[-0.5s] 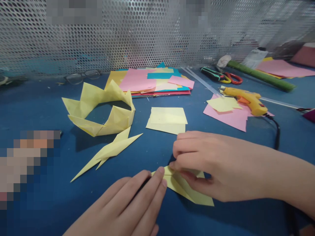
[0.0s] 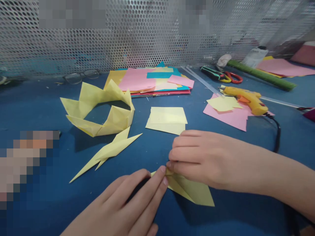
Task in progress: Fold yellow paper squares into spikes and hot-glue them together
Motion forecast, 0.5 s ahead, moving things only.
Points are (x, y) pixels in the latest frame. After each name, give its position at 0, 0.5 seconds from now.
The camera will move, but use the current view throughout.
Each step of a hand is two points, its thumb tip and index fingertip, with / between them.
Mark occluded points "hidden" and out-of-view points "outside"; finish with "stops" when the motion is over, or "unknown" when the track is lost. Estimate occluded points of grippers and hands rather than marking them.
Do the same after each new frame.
right hand: (176, 168)/(183, 173) (174, 183)/(186, 195)

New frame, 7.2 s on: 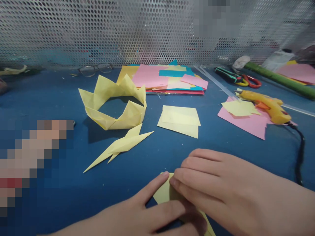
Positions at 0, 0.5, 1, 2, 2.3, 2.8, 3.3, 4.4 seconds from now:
partly folded yellow paper square: (175, 195) (181, 197) (187, 202) (199, 200) (201, 199) (208, 210) (215, 203) (186, 168)
left hand: outside outside (167, 211)/(183, 187) (163, 208)/(187, 202) (157, 207)/(189, 200) (161, 210)/(196, 205) (176, 221)/(196, 210) (159, 202)/(180, 183)
right hand: (184, 197)/(182, 203) (193, 185)/(194, 198) (189, 170)/(194, 181) (186, 170)/(182, 179) (188, 173)/(179, 188) (182, 184)/(162, 173) (200, 225)/(222, 198) (190, 151)/(181, 148)

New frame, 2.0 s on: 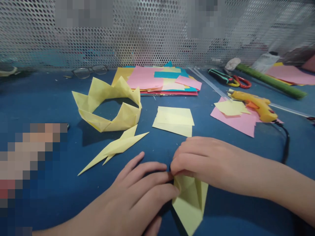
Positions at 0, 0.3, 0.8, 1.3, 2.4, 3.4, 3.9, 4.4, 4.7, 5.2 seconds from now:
partly folded yellow paper square: (190, 197) (191, 195) (197, 205) (204, 199) (178, 166) (174, 171) stops
left hand: (155, 206)/(178, 198) (150, 205)/(180, 197) (154, 208)/(187, 201) (169, 218)/(188, 206) (152, 200)/(173, 182) (165, 212)/(174, 190) (165, 214)/(173, 184) (155, 213)/(171, 196) (158, 212)/(174, 197) (158, 217)/(176, 200)
right hand: (178, 169)/(175, 177) (180, 171)/(172, 186) (173, 182)/(156, 172) (190, 220)/(211, 193) (182, 151)/(173, 148) (184, 180)/(185, 190) (187, 189)/(184, 190) (184, 176)/(185, 181) (184, 174)/(183, 184) (185, 171)/(189, 182)

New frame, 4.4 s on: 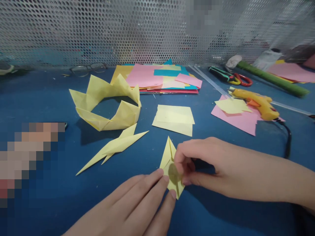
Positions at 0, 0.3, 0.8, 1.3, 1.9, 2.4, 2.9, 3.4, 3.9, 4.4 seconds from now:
left hand: (155, 213)/(172, 196) (157, 213)/(174, 197) (157, 218)/(176, 200) (169, 223)/(177, 191) (160, 220)/(173, 202) (161, 213)/(175, 201) (160, 210)/(176, 198) (159, 210)/(177, 199) (162, 212)/(175, 198) (173, 219)/(177, 184)
right hand: (184, 176)/(185, 180) (184, 174)/(183, 184) (186, 171)/(190, 182) (184, 172)/(192, 181) (187, 173)/(193, 183) (188, 171)/(191, 180) (190, 171)/(192, 181) (178, 182)/(190, 176) (190, 168)/(190, 174) (192, 171)/(187, 176)

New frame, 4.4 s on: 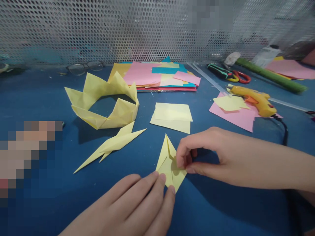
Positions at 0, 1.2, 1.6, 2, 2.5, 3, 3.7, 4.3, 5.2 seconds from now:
left hand: (170, 214)/(174, 180) (163, 215)/(171, 189) (162, 207)/(165, 187) (161, 208)/(167, 187) (163, 207)/(170, 186) (153, 204)/(164, 192) (158, 199)/(162, 179) (166, 208)/(168, 175) (152, 202)/(164, 186)
right hand: (188, 167)/(183, 171) (185, 173)/(181, 181) (182, 177)/(178, 176) (181, 178)/(182, 176) (182, 175)/(178, 174) (179, 177)/(178, 185) (171, 178)/(178, 188) (179, 171)/(178, 181) (175, 170)/(178, 177)

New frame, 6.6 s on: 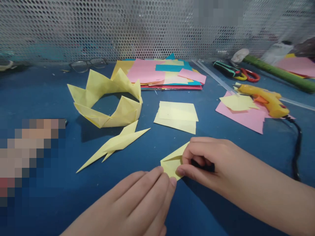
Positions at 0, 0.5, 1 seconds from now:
left hand: (165, 211)/(174, 188) (156, 209)/(163, 199) (159, 213)/(165, 196)
right hand: (181, 164)/(193, 175) (185, 166)/(195, 170) (197, 164)/(200, 172)

